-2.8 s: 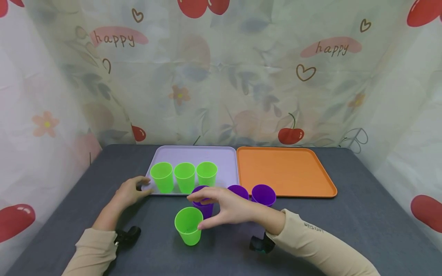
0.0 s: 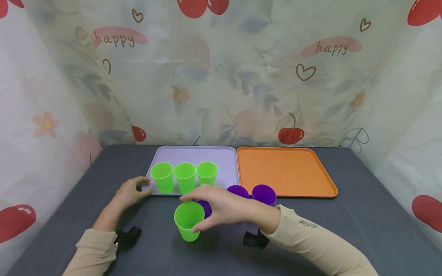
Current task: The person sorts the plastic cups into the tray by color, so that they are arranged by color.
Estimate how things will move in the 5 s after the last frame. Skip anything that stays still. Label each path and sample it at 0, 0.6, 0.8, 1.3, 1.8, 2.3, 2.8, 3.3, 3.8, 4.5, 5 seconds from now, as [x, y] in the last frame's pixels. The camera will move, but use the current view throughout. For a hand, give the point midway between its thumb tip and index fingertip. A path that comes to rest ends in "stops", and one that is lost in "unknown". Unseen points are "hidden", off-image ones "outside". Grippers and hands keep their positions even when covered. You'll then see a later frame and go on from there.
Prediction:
green plastic cup: [189, 221] [197, 204] [201, 198] [212, 186] [224, 172] [232, 162] [235, 162] [233, 166] [231, 170] [230, 174] [230, 175]
right hand: [189, 213] [198, 195] [203, 188] [213, 177] [226, 165] [233, 155] [234, 154] [231, 158] [229, 162] [227, 166] [227, 167]

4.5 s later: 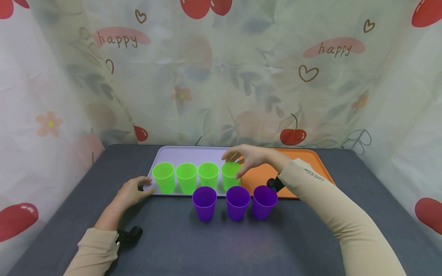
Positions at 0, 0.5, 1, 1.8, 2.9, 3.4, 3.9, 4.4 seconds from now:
left hand: [156, 185] [156, 185] [156, 185] [156, 184] [155, 182] [165, 170] [204, 191] [208, 194]
right hand: [229, 167] [228, 167] [235, 153] [306, 168] [324, 188] stops

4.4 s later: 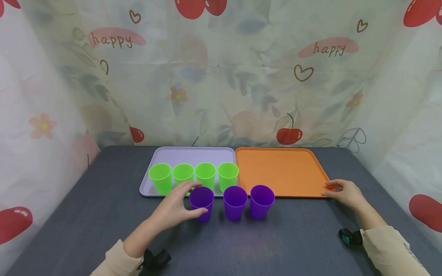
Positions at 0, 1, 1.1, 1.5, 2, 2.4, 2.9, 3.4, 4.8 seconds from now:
purple plastic cup: [202, 203] [200, 194] [199, 192] [202, 181] [216, 168] [230, 162] [242, 161] [249, 168] [251, 176]
left hand: [205, 195] [204, 187] [204, 185] [207, 175] [220, 164] [232, 158] [244, 159] [250, 164] [253, 171]

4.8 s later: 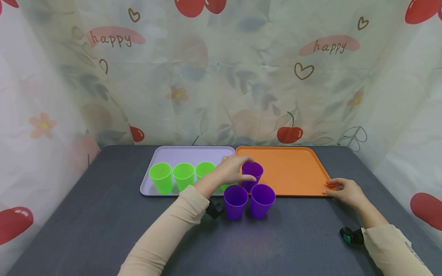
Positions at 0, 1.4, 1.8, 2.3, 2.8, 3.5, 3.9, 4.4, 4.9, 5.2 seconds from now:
purple plastic cup: [235, 202] [235, 202] [235, 202] [236, 201] [236, 201] [235, 196] [235, 189] [240, 180] [252, 172] [260, 166]
left hand: [254, 170] [234, 192] [233, 194] [236, 194] [236, 194] [235, 189] [235, 183] [240, 176] [252, 167] [260, 163]

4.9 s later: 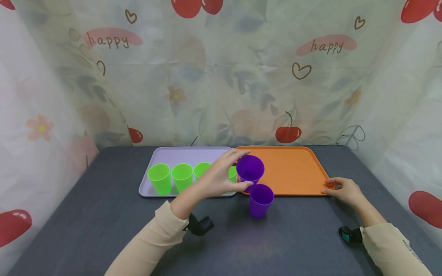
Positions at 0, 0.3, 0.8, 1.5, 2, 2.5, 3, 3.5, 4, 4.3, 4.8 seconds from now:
purple plastic cup: [250, 172] [258, 166] [270, 164] [274, 172] [274, 175] stops
left hand: [250, 167] [259, 163] [269, 161] [273, 167] [273, 170] [273, 169] [270, 164] [260, 170] [259, 188] [260, 191] [261, 192]

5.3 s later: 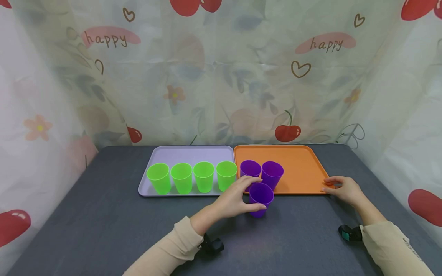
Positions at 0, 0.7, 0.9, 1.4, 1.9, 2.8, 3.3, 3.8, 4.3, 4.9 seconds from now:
purple plastic cup: [261, 200] [261, 200] [260, 199] [262, 197] [268, 194] [281, 186] [288, 183] [296, 179] [296, 176] [297, 176]
left hand: [261, 191] [261, 191] [261, 191] [263, 189] [269, 187] [283, 181] [289, 178] [296, 175] [297, 171] [299, 171]

